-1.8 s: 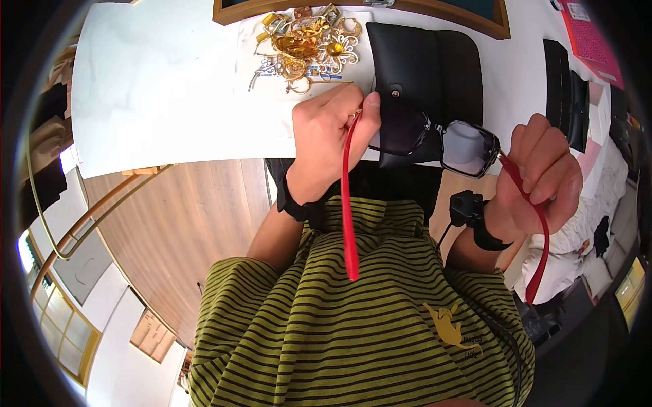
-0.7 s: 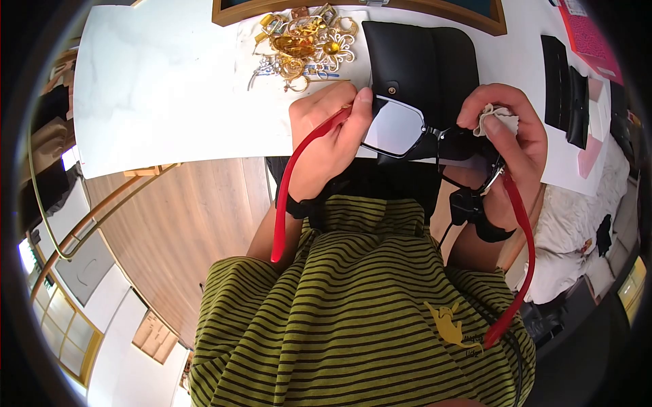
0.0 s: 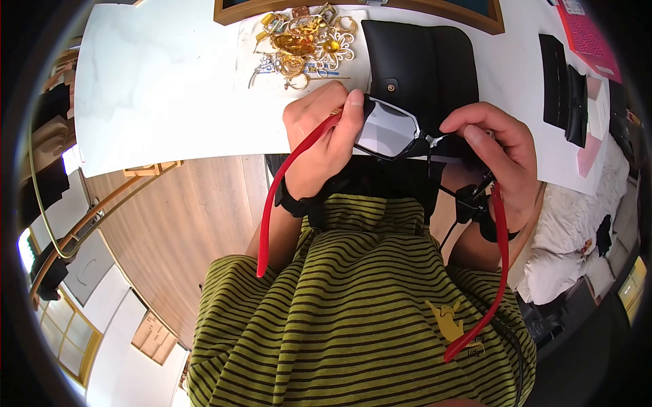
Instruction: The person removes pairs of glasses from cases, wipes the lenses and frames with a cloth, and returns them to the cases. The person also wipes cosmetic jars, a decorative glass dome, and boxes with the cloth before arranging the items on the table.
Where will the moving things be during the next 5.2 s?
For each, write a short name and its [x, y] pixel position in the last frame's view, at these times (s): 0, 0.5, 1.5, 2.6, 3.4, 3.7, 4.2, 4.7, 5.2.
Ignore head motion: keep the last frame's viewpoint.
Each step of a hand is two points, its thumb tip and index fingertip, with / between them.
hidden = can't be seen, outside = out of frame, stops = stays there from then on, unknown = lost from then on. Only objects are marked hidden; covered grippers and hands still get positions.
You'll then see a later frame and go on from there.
black sunglasses with red arms: [429, 142] [428, 141] [425, 161] [428, 182] [430, 219] [422, 189] [415, 181] [419, 177] [423, 204]
small white cleaning cloth: [489, 135] [516, 135] [461, 161] [427, 138] [411, 138] [436, 167] [436, 158] [428, 135] [417, 123]
left hand: [356, 94]/[343, 117] [357, 92]/[343, 115] [362, 96]/[347, 119] [368, 112]/[350, 132] [391, 145]/[359, 153] [366, 112]/[345, 134] [367, 103]/[350, 126] [370, 106]/[353, 126] [386, 127]/[363, 137]
right hand: [470, 132]/[449, 128] [524, 150]/[502, 100] [460, 161]/[447, 154] [415, 159]/[407, 129] [403, 142]/[393, 135] [429, 155]/[413, 147] [418, 168]/[411, 161] [406, 143]/[395, 127] [394, 125]/[394, 113]

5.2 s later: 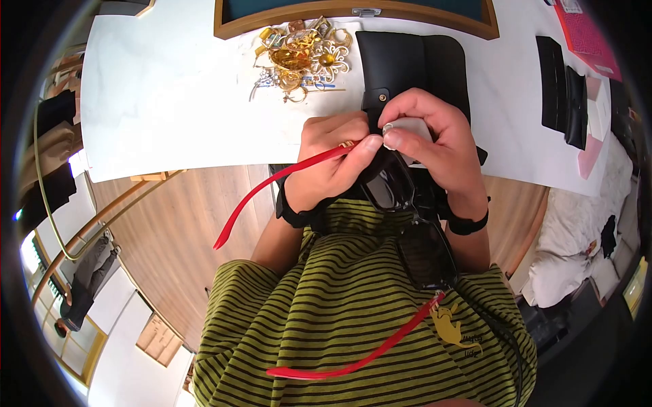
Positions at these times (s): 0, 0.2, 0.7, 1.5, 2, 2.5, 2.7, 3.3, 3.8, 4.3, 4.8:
black sunglasses with red arms: [414, 212] [423, 234] [421, 175] [411, 177] [408, 202] [406, 200] [406, 190] [403, 178] [408, 214] [400, 198] [397, 172]
small white cleaning cloth: [407, 134] [410, 131] [423, 136] [413, 141] [396, 126] [399, 128] [405, 136] [417, 148] [408, 147] [419, 168] [445, 163]
left hand: [379, 139]/[357, 149] [394, 151]/[366, 158] [372, 122]/[355, 136] [368, 115]/[352, 131] [374, 133]/[354, 139] [372, 128]/[351, 139] [366, 118]/[349, 136] [357, 110]/[340, 131] [378, 141]/[356, 149] [360, 126]/[342, 143] [351, 111]/[335, 131]
right hand: [385, 138]/[386, 126] [389, 136]/[389, 123] [421, 128]/[415, 114] [402, 146]/[397, 130] [386, 124]/[383, 116] [388, 126]/[385, 118] [396, 135]/[393, 125] [404, 161]/[404, 141] [395, 157]/[392, 142] [407, 177]/[407, 162] [434, 177]/[428, 166]

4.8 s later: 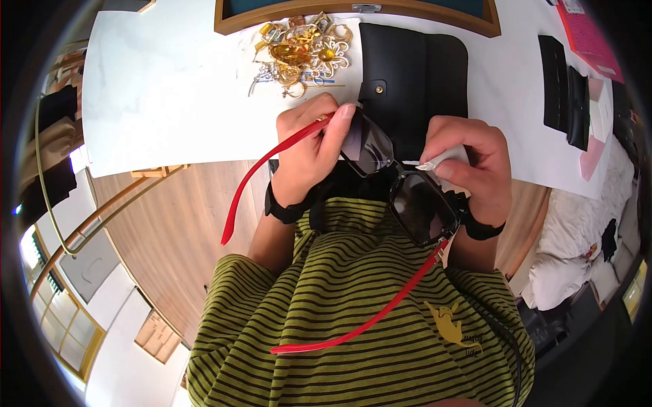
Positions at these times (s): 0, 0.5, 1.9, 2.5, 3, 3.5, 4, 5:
black sunglasses with red arms: [396, 168] [388, 166] [396, 139] [425, 116] [425, 117] [433, 111] [415, 82] [413, 79]
small white cleaning cloth: [445, 159] [463, 223] [397, 150] [420, 141] [421, 142] [441, 138] [411, 153] [390, 160]
left hand: [350, 106]/[334, 126] [345, 101]/[329, 125] [330, 96]/[327, 125] [355, 110]/[338, 139] [361, 111]/[350, 142] [374, 124]/[357, 153] [357, 109]/[349, 141] [356, 105]/[346, 139]
right hand: [434, 173]/[428, 162] [459, 234]/[455, 218] [410, 160]/[421, 135] [415, 133]/[422, 115] [418, 132]/[425, 118] [438, 127]/[430, 116] [396, 150]/[406, 147] [367, 164]/[388, 152]

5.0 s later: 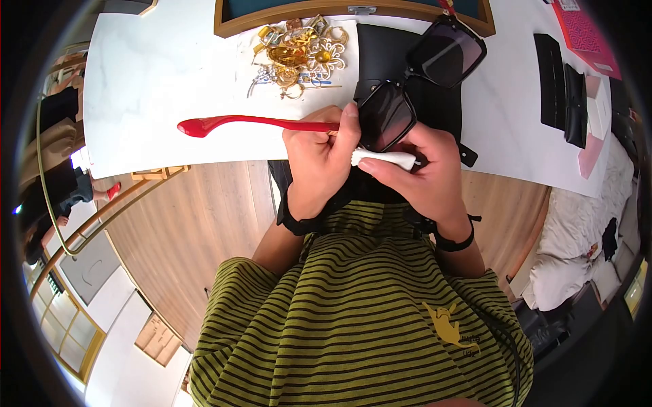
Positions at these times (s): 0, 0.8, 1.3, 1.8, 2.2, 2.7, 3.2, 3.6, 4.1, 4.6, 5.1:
black sunglasses with red arms: [406, 78] [422, 101] [417, 89] [421, 95] [426, 105] [426, 110] [430, 140] [426, 150] [555, 78] [614, 196] hidden
small white cleaning cloth: [385, 159] [437, 121] [465, 119] [483, 120] [500, 120] [505, 118] [509, 118] [527, 155] hidden hidden hidden
left hand: [351, 105]/[342, 138] [360, 121]/[345, 149] [357, 117]/[345, 145] [359, 117]/[348, 145] [365, 122]/[351, 148] [364, 125]/[350, 149] [360, 132]/[336, 155] [366, 114]/[350, 133] outside [582, 29]/outside unknown
right hand: [362, 162]/[383, 151] [423, 117]/[428, 100] [455, 108]/[464, 109] [482, 105]/[480, 106] [513, 104]/[502, 107] [519, 106]/[509, 109] [511, 108]/[504, 95] [530, 158]/[511, 135] unknown

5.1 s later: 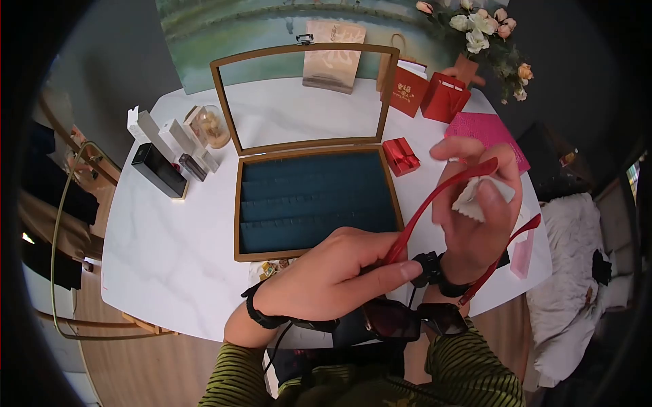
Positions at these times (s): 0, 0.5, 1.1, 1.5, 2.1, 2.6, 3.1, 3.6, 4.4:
black sunglasses with red arms: [423, 313] [416, 299] [409, 279] [406, 285] [412, 289] [413, 290] [413, 285] [412, 284] [382, 285]
small white cleaning cloth: [481, 198] [491, 188] [485, 177] [474, 172] [483, 174] [475, 158] [476, 163] [449, 169] [437, 215]
left hand: [410, 276]/[390, 277] [409, 255]/[397, 263] [390, 244]/[371, 246] [391, 238]/[373, 242] [402, 243]/[381, 247] [397, 238]/[376, 245] [401, 240]/[377, 246] [397, 238]/[375, 245] [375, 258]/[364, 244]
right hand: [485, 175]/[481, 172] [488, 162]/[456, 153] [492, 158]/[462, 145] [507, 176]/[447, 118] [507, 180]/[460, 127] [467, 180]/[449, 113] [484, 162]/[441, 132] [449, 163]/[413, 162] [440, 227]/[406, 209]

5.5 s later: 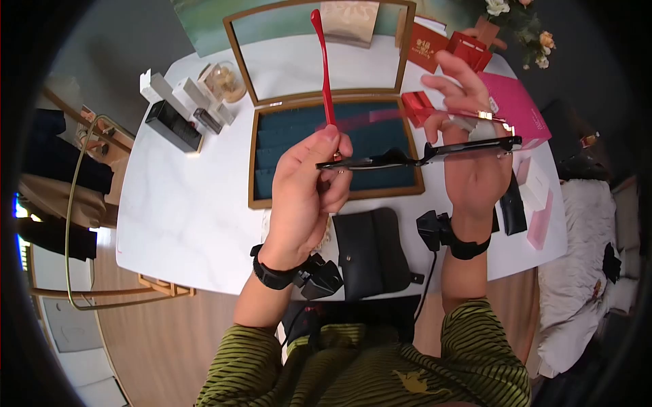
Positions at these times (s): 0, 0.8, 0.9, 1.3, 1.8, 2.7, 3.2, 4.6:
black sunglasses with red arms: [423, 155] [416, 278] [415, 274] [424, 267] [403, 242] [405, 251] [402, 249] hidden
small white cleaning cloth: [484, 120] [428, 281] [428, 278] [439, 270] [418, 252] [416, 261] [415, 262] [442, 237]
black leather glasses case with gold stud: [372, 252] [372, 252] [372, 252] [372, 252] [361, 256] [354, 249] [356, 247] [355, 255]
left hand: [326, 127]/[343, 155] [384, 298]/[389, 295] [386, 304]/[392, 297] [379, 298]/[384, 290] [348, 268]/[340, 249] [346, 264]/[338, 239] [346, 268]/[339, 242] [357, 263]/[356, 243]
right hand: [492, 130]/[458, 81] [418, 287]/[405, 270] [415, 286]/[404, 266] [424, 272]/[413, 255] [399, 247]/[408, 247] [398, 260]/[398, 258] [396, 262]/[403, 259] [437, 233]/[429, 227]

